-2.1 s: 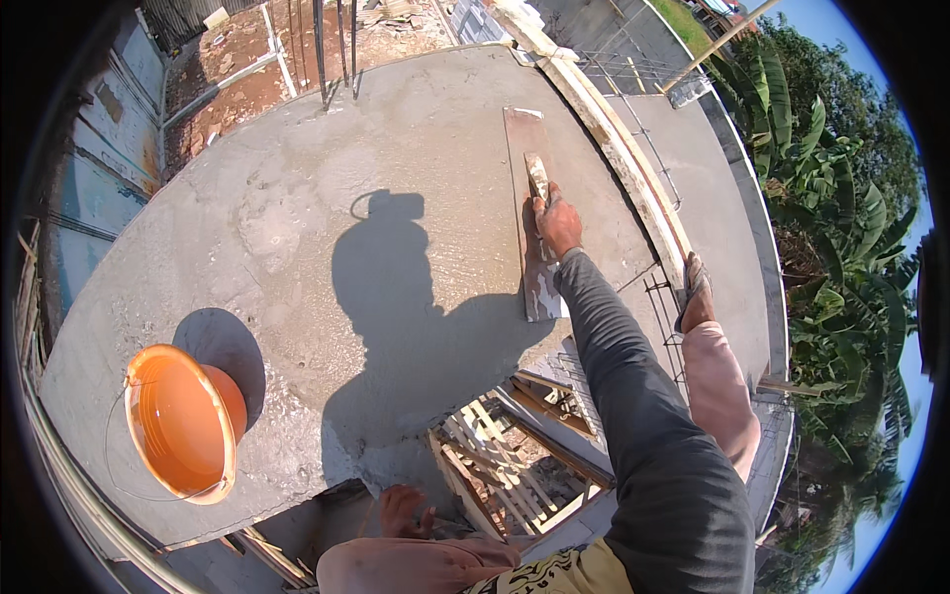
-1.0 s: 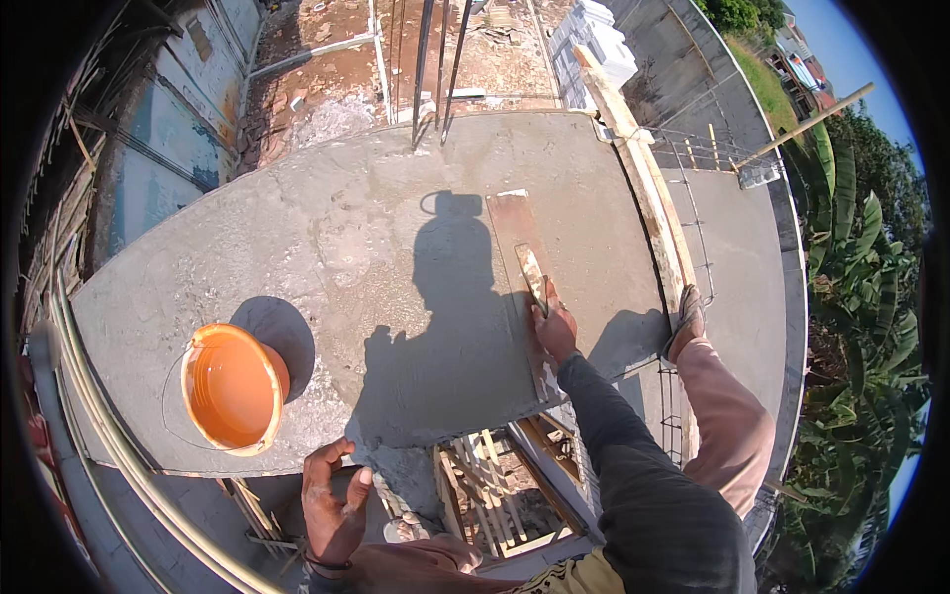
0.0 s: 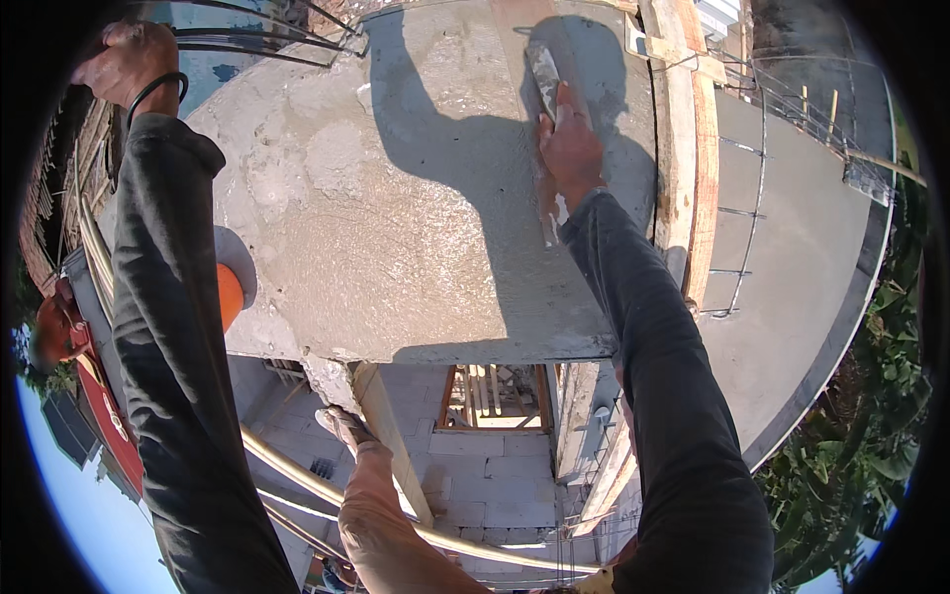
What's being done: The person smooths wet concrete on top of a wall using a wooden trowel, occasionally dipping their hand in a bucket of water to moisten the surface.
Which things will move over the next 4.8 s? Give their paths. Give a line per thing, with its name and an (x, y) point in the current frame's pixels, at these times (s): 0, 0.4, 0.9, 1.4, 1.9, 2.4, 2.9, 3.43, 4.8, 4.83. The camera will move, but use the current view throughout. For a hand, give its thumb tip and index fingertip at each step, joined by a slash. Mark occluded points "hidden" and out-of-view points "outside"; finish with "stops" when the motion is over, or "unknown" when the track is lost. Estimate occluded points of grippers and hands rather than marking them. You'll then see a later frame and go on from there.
long wooden trowel: (546, 104) (554, 29) (538, 22) (473, 137) (202, 304) (202, 304) (481, 138) (453, 170) (498, 99) (513, 89)
orange plastic bucket: (223, 294) (223, 294) (223, 294) (223, 294) (224, 296) (232, 280) (287, 308) (328, 374) (232, 356) (234, 361)
right hand: (545, 120)/(568, 89) (531, 28)/(550, 5) (517, 66)/(539, 34) (525, 154)/(545, 118) (214, 315)/(214, 301) (207, 267)/(212, 280) (446, 116)/(466, 85) (444, 192)/(462, 152) (496, 118)/(516, 85) (504, 116)/(527, 86)

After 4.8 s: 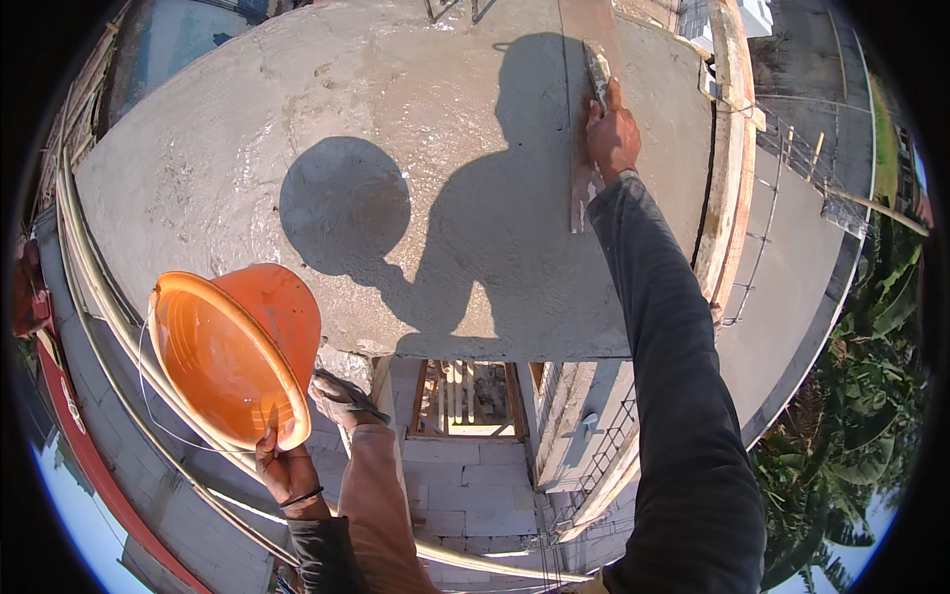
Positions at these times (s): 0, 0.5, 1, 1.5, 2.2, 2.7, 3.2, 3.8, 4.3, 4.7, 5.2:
long wooden trowel: (597, 98) (616, 141) (604, 184) (618, 193) (414, 123) (359, 94) (352, 98) (371, 127) (395, 160) (439, 157) (448, 147)
orange plastic bucket: (236, 353) (277, 367) (292, 351) (312, 306) (296, 346) (212, 243) (161, 231) (171, 249) (171, 286) (176, 263) (178, 255)
left hand: (266, 433)/(262, 409) (300, 451)/(295, 430) (307, 436)/(302, 416) (330, 405)/(323, 382) (305, 434)/(299, 415) (208, 329)/(206, 313) (169, 298)/(165, 291) (176, 311)/(172, 302) (182, 338)/(179, 327) (184, 323)/(181, 312) (186, 306)/(183, 294)
right hand: (593, 121)/(617, 99) (607, 137)/(632, 117) (603, 183)/(628, 159) (625, 194)/(651, 173) (434, 154)/(428, 117) (376, 125)/(376, 93) (357, 115)/(363, 84) (378, 129)/(376, 92) (395, 167)/(395, 129) (429, 162)/(439, 122) (436, 149)/(448, 112)

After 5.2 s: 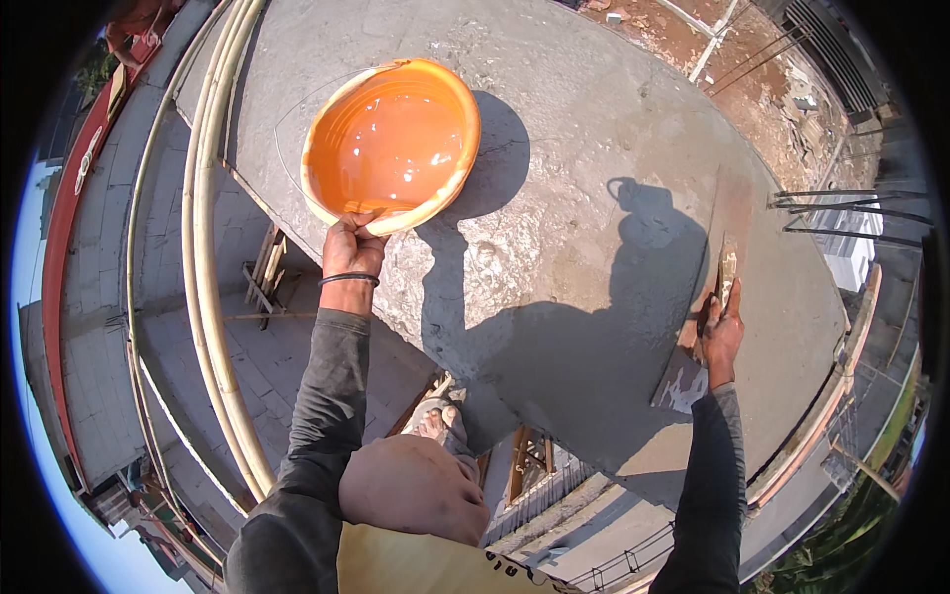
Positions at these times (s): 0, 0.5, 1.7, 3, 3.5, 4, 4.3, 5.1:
long wooden trowel: (712, 294) (659, 302) (658, 258) (693, 205) (738, 202) (702, 167) stops
orange plastic bucket: (390, 147) (324, 111) (354, 83) (347, 100) (359, 101) (341, 107) (353, 104) (354, 99)
left hand: (368, 210)/(366, 192) (313, 159)/(310, 148) (536, 81)/(537, 88) (295, 145)/(291, 141) (297, 145)/(298, 140) (289, 153)/(291, 148) (298, 147)/(300, 144) (300, 148)/(300, 142)
right hand: (720, 294)/(742, 275) (669, 313)/(691, 283) (659, 277)/(687, 251) (700, 196)/(724, 186) (739, 189)/(760, 181) (716, 155)/(735, 143) (715, 153)/(734, 138) (707, 163)/(729, 152)

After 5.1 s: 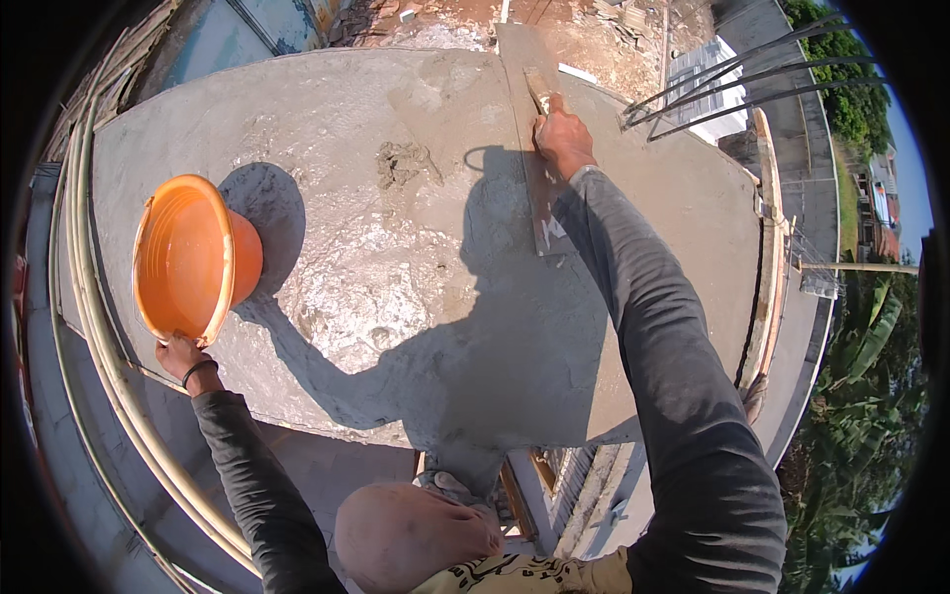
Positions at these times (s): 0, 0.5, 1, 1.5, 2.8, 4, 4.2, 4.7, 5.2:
long wooden trowel: (540, 134) (463, 194) (441, 125) (491, 142) (572, 187) (592, 237) (619, 165) (437, 196) (559, 236)
right hand: (539, 135)/(556, 110) (473, 181)/(485, 150) (433, 111)/(452, 100) (476, 138)/(496, 120) (572, 187)/(593, 164) (594, 248)/(610, 221) (618, 161)/(628, 140) (448, 219)/(459, 181) (569, 253)/(584, 218)

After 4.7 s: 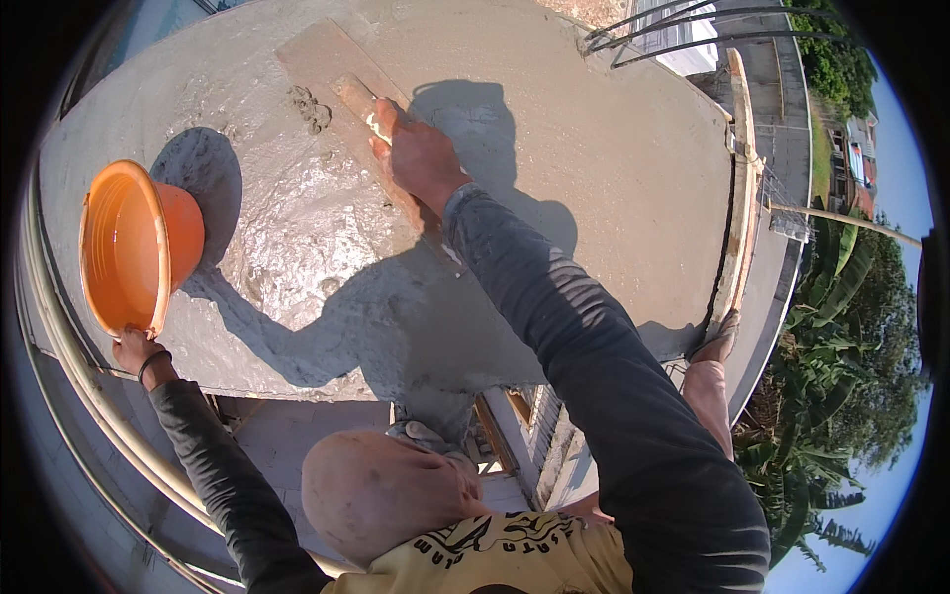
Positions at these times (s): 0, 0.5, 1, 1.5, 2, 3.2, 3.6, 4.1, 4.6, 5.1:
long wooden trowel: (374, 131) (510, 163) (599, 150) (621, 128) (666, 179) (591, 247) (687, 180) (691, 187) (619, 199) (484, 156)
orange plastic bucket: (138, 248) (133, 251) (125, 258) (119, 254) (118, 264) (120, 256) (114, 254) (100, 268) (109, 256) (136, 243)
left hand: (126, 328)/(123, 322) (122, 321)/(125, 322) (119, 325)/(121, 323) (120, 327)/(121, 330) (127, 343)/(121, 341) (125, 334)/(118, 336) (109, 320)/(108, 323) (100, 328)/(101, 323) (98, 332)/(103, 330) (127, 321)/(129, 317)
right hand: (387, 154)/(397, 113) (521, 180)/(537, 142) (615, 131)/(636, 130) (629, 111)/(655, 107) (670, 161)/(682, 162) (590, 275)/(607, 243) (694, 178)/(706, 170) (699, 187)/(711, 177) (618, 195)/(635, 175) (480, 162)/(494, 121)

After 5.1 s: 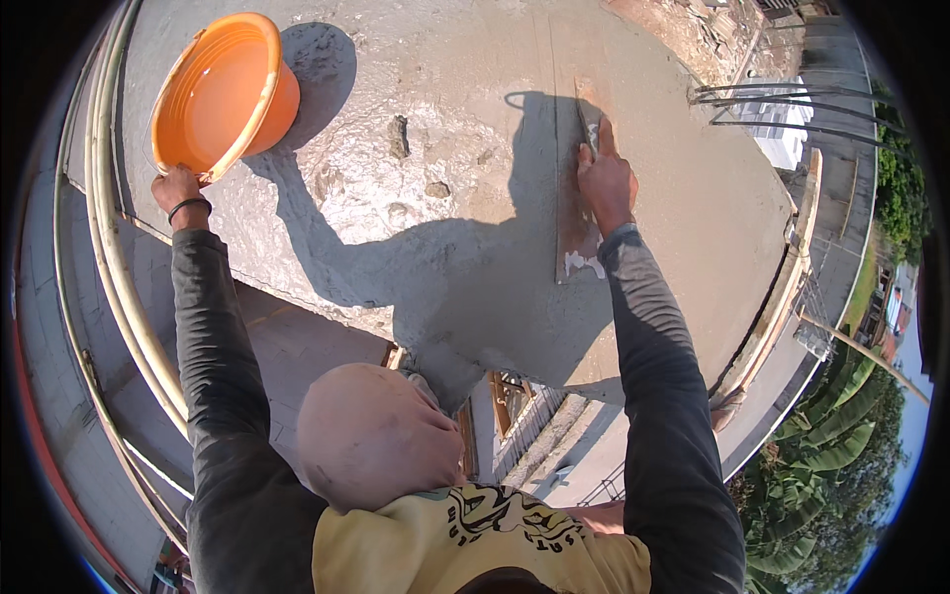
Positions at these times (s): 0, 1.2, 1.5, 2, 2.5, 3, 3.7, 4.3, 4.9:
long wooden trowel: (585, 154) (564, 129) (585, 198) (552, 140) (620, 282) (530, 110) (609, 226) (558, 189) (500, 254)
orange plastic bucket: (224, 98) (229, 106) (218, 115) (220, 110) (201, 120) (225, 105) (207, 100) (159, 103) (221, 107)
left hand: (181, 164)/(185, 163) (180, 164)/(184, 162) (172, 170)/(178, 168) (177, 170)/(177, 167) (163, 178)/(165, 179) (181, 158)/(183, 161) (174, 178)/(170, 175) (128, 170)/(125, 175) (178, 156)/(181, 157)
right hand: (580, 157)/(605, 128) (558, 132)/(586, 104) (588, 208)/(619, 180) (542, 142)/(572, 109) (609, 303)/(645, 285) (529, 129)/(558, 100) (611, 219)/(644, 205) (549, 190)/(587, 167) (486, 294)/(502, 250)

